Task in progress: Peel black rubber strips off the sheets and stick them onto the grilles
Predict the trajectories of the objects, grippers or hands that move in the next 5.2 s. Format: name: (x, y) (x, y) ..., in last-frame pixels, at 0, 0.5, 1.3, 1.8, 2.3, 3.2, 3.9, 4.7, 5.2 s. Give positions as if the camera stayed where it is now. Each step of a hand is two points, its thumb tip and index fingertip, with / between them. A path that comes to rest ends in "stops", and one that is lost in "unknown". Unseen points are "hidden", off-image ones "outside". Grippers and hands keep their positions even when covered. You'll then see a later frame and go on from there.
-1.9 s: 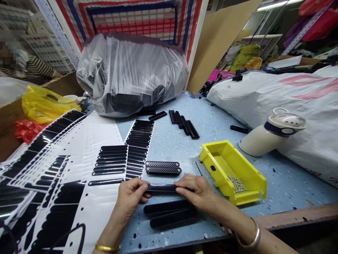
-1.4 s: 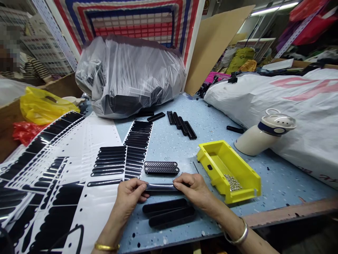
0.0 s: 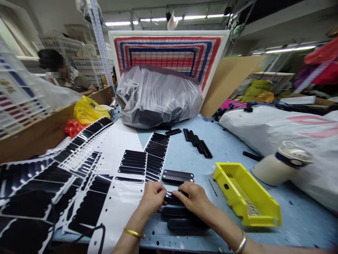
black grille with rubber strip: (173, 198) (177, 199) (184, 200) stops
white backing sheet with black strips: (127, 194) (128, 199) (133, 209) (139, 223) (145, 227) (126, 171) (131, 170) stops
black rubber strip: (129, 180) (129, 180) (129, 180) (140, 202) (141, 208) (189, 182) (182, 192) (181, 184) (188, 179)
left hand: (169, 192)/(169, 197) (113, 181)/(111, 181) (125, 188)/(123, 191) (129, 204)/(125, 215) (140, 204)/(136, 216) (126, 155)/(126, 154) (174, 181)/(174, 193) (178, 174)/(178, 187) (181, 184)/(175, 193)
right hand: (173, 187)/(180, 198) (160, 190)/(162, 196) (137, 236)/(139, 237) (125, 213)/(129, 210) (132, 206)/(136, 218) (196, 186)/(190, 181) (193, 195)/(189, 190) (189, 187)/(183, 188) (196, 179)/(192, 182)

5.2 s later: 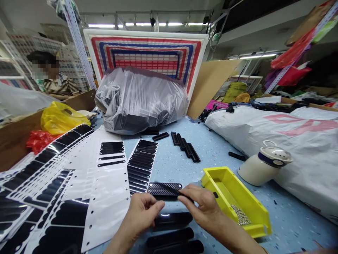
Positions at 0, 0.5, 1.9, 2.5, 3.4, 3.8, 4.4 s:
black perforated grille: (164, 192) (164, 194) (163, 205) stops
black rubber strip: (174, 190) (178, 187) (162, 202) stops
left hand: (165, 200)/(158, 211) (149, 198)/(152, 198) (149, 207)/(154, 202) (149, 207)/(153, 204) (153, 207)/(152, 198) stops
right hand: (181, 193)/(177, 196) (181, 192)/(178, 193) (176, 200)/(171, 201) (174, 202)/(171, 207) (174, 202)/(173, 209) stops

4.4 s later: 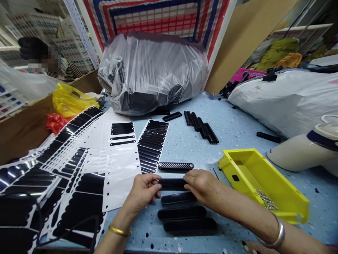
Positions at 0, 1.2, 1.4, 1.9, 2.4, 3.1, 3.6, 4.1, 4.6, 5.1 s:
left hand: (163, 185)/(163, 179) (164, 185)/(163, 180) (164, 185)/(163, 180) (164, 186)/(163, 180) (163, 178)/(163, 180) (165, 177)/(162, 182) (164, 176)/(162, 180) (167, 181)/(164, 180) (165, 177)/(164, 183) (164, 177)/(164, 184)

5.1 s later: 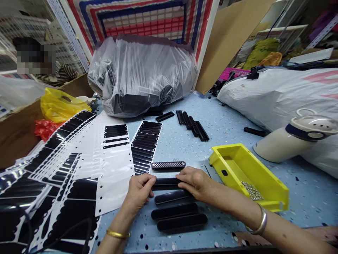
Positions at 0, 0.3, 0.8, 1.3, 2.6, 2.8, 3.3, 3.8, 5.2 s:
black perforated grille: (166, 184) (167, 184) (170, 184) (170, 185) (170, 183) (171, 184) (167, 184) (171, 189) (171, 189)
white backing sheet with black strips: (115, 167) (115, 167) (115, 167) (115, 167) (115, 167) (115, 167) (115, 167) (115, 164) (109, 232)
black rubber strip: (166, 183) (167, 183) (170, 183) (170, 184) (170, 181) (171, 183) (167, 183) (171, 189) (171, 189)
left hand: (157, 177)/(158, 184) (158, 178)/(158, 183) (158, 177)/(158, 183) (158, 178)/(158, 183) (168, 176)/(160, 176) (171, 176)/(162, 176) (154, 175)/(155, 180) (119, 204)/(118, 178) (90, 204)/(92, 198)
right hand: (178, 183)/(176, 187) (179, 183)/(174, 185) (184, 172)/(180, 178) (184, 178)/(191, 187) (178, 174)/(180, 182) (177, 175)/(178, 182) (178, 175)/(180, 184) (187, 173)/(192, 185) unknown

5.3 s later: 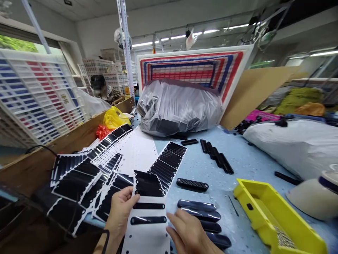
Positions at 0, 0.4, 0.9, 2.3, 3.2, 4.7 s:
black perforated grille: (192, 185) (192, 185) (192, 185) (192, 185) (193, 195) (191, 195)
white backing sheet with black strips: (148, 222) (157, 229) (143, 198) (138, 181) stops
black rubber strip: hidden (158, 210) (202, 183) (199, 197) (193, 193) (191, 193)
left hand: (144, 193)/(143, 192) (161, 209)/(162, 219) (141, 166)/(142, 167) (192, 189)/(187, 191) (179, 196)/(182, 190) (180, 195)/(183, 190)
right hand: (173, 218)/(164, 211) (155, 210)/(157, 220) (217, 183)/(212, 193) (212, 201)/(208, 205) (208, 197)/(202, 197) (204, 196)/(201, 203)

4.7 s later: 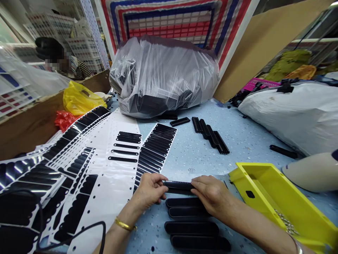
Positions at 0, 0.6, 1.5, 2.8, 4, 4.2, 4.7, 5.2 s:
black perforated grille: (179, 188) (180, 189) (183, 188) (185, 190) (186, 190) stops
black rubber strip: (179, 185) (180, 186) (184, 186) (185, 188) (187, 189) stops
thin metal pick tool: hidden hidden hidden hidden (215, 190) (209, 192) (206, 191) (203, 188)
left hand: (167, 189)/(170, 182) (170, 180)/(168, 183) (171, 182)/(169, 185) (168, 181)/(170, 182) (191, 195)/(194, 195) stops
right hand: (195, 187)/(191, 194) (193, 188)/(191, 193) (207, 181)/(199, 178) (206, 182)/(201, 184) (221, 194)/(213, 193) (220, 195)/(209, 194) (216, 192)/(216, 206) (210, 190)/(210, 193)

